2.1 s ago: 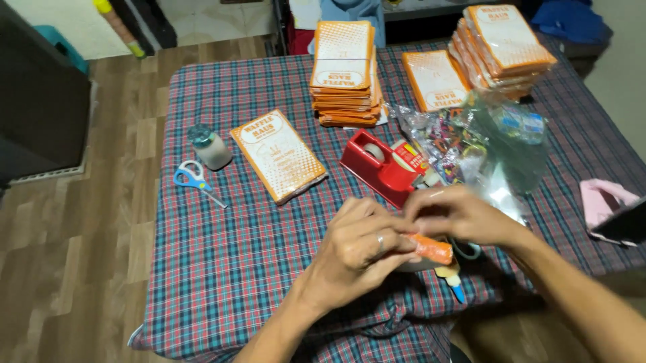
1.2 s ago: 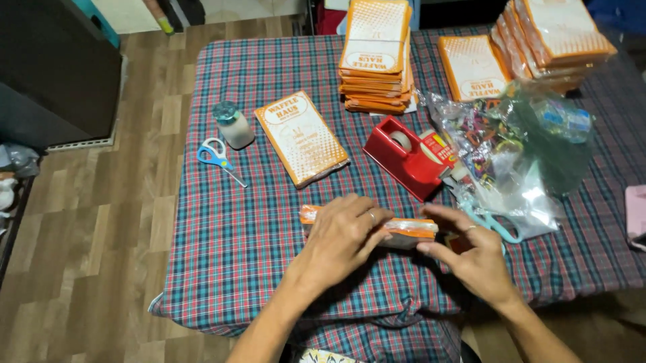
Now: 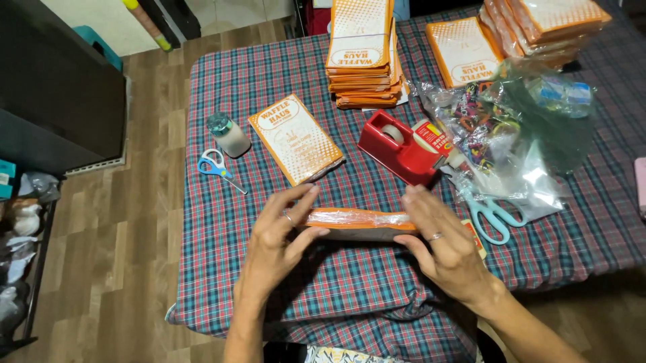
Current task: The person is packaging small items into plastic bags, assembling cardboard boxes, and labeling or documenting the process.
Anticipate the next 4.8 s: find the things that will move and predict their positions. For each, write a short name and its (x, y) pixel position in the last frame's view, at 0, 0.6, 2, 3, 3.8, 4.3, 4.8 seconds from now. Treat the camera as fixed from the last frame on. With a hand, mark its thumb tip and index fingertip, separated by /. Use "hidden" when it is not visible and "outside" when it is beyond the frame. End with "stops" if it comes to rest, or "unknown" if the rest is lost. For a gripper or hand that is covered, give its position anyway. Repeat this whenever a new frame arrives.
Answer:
plastic-wrapped pack of orange Waffle Haus bags: (360, 224) (372, 223) (371, 214) (347, 224) (347, 245) (361, 243) (366, 225)
strip of clear tape: hidden hidden (443, 158) (322, 199) hidden hidden hidden
left hand: (326, 229)/(317, 189) (345, 230)/(348, 217) (341, 216)/(347, 210) (319, 206)/(322, 191) (337, 247)/(330, 241) (339, 249)/(333, 223) (342, 223)/(331, 192)
right hand: (395, 237)/(405, 201) (441, 150)/(440, 149) (446, 167)/(450, 163) (343, 206)/(346, 197) (320, 248)/(321, 235) (348, 233)/(346, 226) (383, 250)/(373, 197)

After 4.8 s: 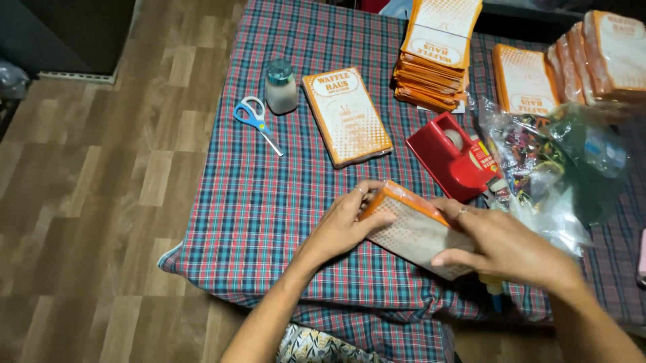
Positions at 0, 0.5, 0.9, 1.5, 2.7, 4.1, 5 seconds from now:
plastic-wrapped pack of orange Waffle Haus bags: (418, 230) (379, 129) (340, 115) (365, 170) (366, 179) stops
large clear plastic bag: (535, 182) (535, 182) (535, 182) (535, 182) (597, 177) (556, 148) (556, 162)
left hand: (396, 221)/(389, 186) (311, 131)/(306, 125) (341, 127)/(322, 113) (367, 170)/(349, 131) outside (535, 181)/(547, 160) (614, 222)/(618, 209)
right hand: (430, 259)/(428, 204) (400, 126)/(402, 114) (357, 113)/(367, 121) (449, 187)/(447, 164) (585, 214)/(584, 211) (586, 185)/(578, 184) (554, 159)/(556, 138)

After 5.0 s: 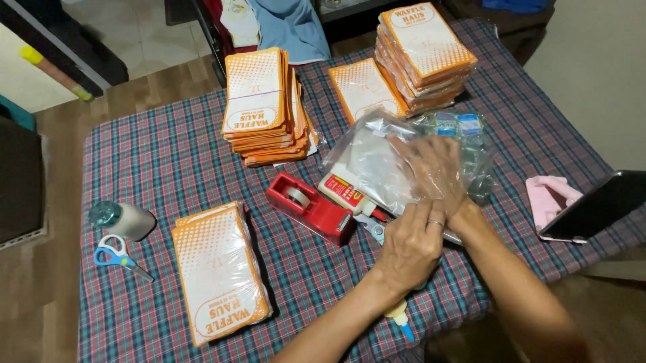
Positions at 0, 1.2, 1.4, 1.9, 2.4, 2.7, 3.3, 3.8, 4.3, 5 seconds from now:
small paper label: hidden hidden (434, 241) (310, 293) (220, 264) (217, 257) hidden hidden hidden hidden
left hand: (439, 218)/(440, 202) (429, 232)/(425, 215) (416, 245)/(417, 234) (299, 293)/(301, 298) (178, 307)/(178, 304) (179, 302)/(177, 299) (211, 264)/(199, 261) (229, 256)/(226, 249) (342, 228)/(330, 225) (340, 228)/(328, 224)
right hand: (399, 159)/(390, 141) (475, 212)/(475, 209) (449, 241)/(448, 234) (322, 282)/(322, 279) (221, 258)/(225, 252) (215, 254)/(222, 251) (318, 189)/(319, 190) (336, 197)/(340, 198) (339, 212)/(341, 209) (357, 229)/(356, 223)

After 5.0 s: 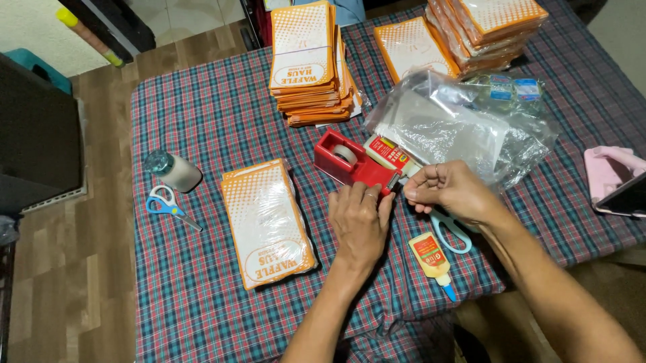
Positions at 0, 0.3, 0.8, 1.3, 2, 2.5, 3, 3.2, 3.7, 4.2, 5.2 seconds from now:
plastic-wrapped pack of orange Waffle Haus bags: (268, 226) (268, 226) (268, 226) (268, 226) (267, 223) (269, 222) (267, 224) (273, 220) (202, 271) (183, 282) (183, 282)
plastic-wrapped pack of orange Waffle Haus bags: hidden hidden hidden hidden hidden hidden hidden hidden (244, 226) (255, 221) (265, 210)
strip of clear tape: (402, 180) (411, 181) (286, 226) (246, 223) (259, 219) (259, 219) hidden hidden hidden hidden hidden
left hand: (394, 194)/(380, 190) (392, 199)/(374, 184) (284, 228)/(284, 229) (238, 223)/(235, 225) (252, 223)/(249, 230) (256, 224)/(254, 228) (242, 233)/(212, 220) (235, 231)/(233, 226) (173, 285)/(153, 277) (269, 266)/(224, 235) (489, 209)/(480, 187)
right hand: (408, 198)/(406, 192) (418, 179)/(419, 174) (297, 224)/(282, 219) (251, 216)/(256, 215) (266, 219)/(263, 198) (265, 223)/(264, 203) (269, 222)/(285, 196) (296, 205)/(296, 187) (255, 230)/(234, 218) (295, 219)/(288, 208) (513, 181)/(497, 154)

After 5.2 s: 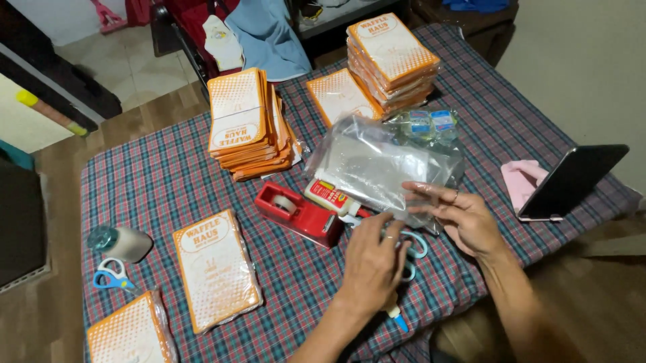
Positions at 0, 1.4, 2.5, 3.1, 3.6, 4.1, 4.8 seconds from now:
black pouch with colorful peace signs: hidden (317, 174) (317, 174) (338, 179) stops
left hand: (411, 240)/(400, 221) (425, 199)/(381, 174) (380, 190)/(379, 158) (311, 167)/(313, 158) (312, 181)/(312, 167) (311, 170)/(314, 163) (308, 163)/(309, 158)
right hand: (432, 209)/(414, 187) (426, 166)/(434, 154) (417, 151)/(421, 139) (370, 169)/(357, 161) (346, 166)/(345, 166) (352, 163)/(350, 159) (353, 162)/(354, 154)

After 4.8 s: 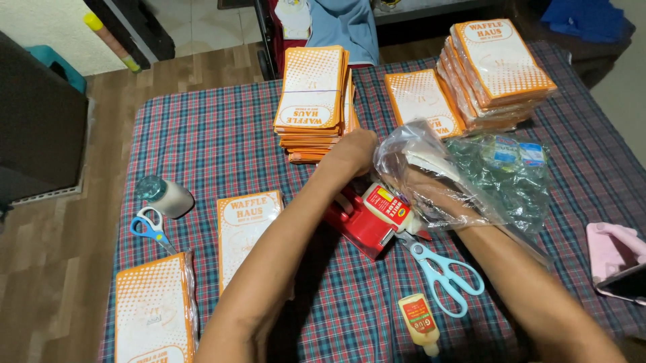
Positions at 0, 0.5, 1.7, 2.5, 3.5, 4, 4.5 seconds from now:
large clear plastic bag: (444, 182) (465, 185) (480, 192) stops
black pouch with colorful peace signs: (402, 190) (409, 193) (420, 192) stops
strip of clear tape: hidden hidden hidden hidden (400, 240) (398, 240) (389, 275)
left hand: (369, 160)/(369, 155) (350, 165)/(354, 161) (330, 285)/(334, 291) (356, 291)/(351, 275) (393, 255)/(381, 244) (390, 253)/(381, 244) (319, 293)/(322, 285)
right hand: (420, 172)/(421, 163) (428, 185)/(434, 174) (391, 254)/(392, 243) (377, 210)/(386, 218) (405, 248)/(407, 240) (402, 250)/(402, 244) (396, 274)/(391, 269)

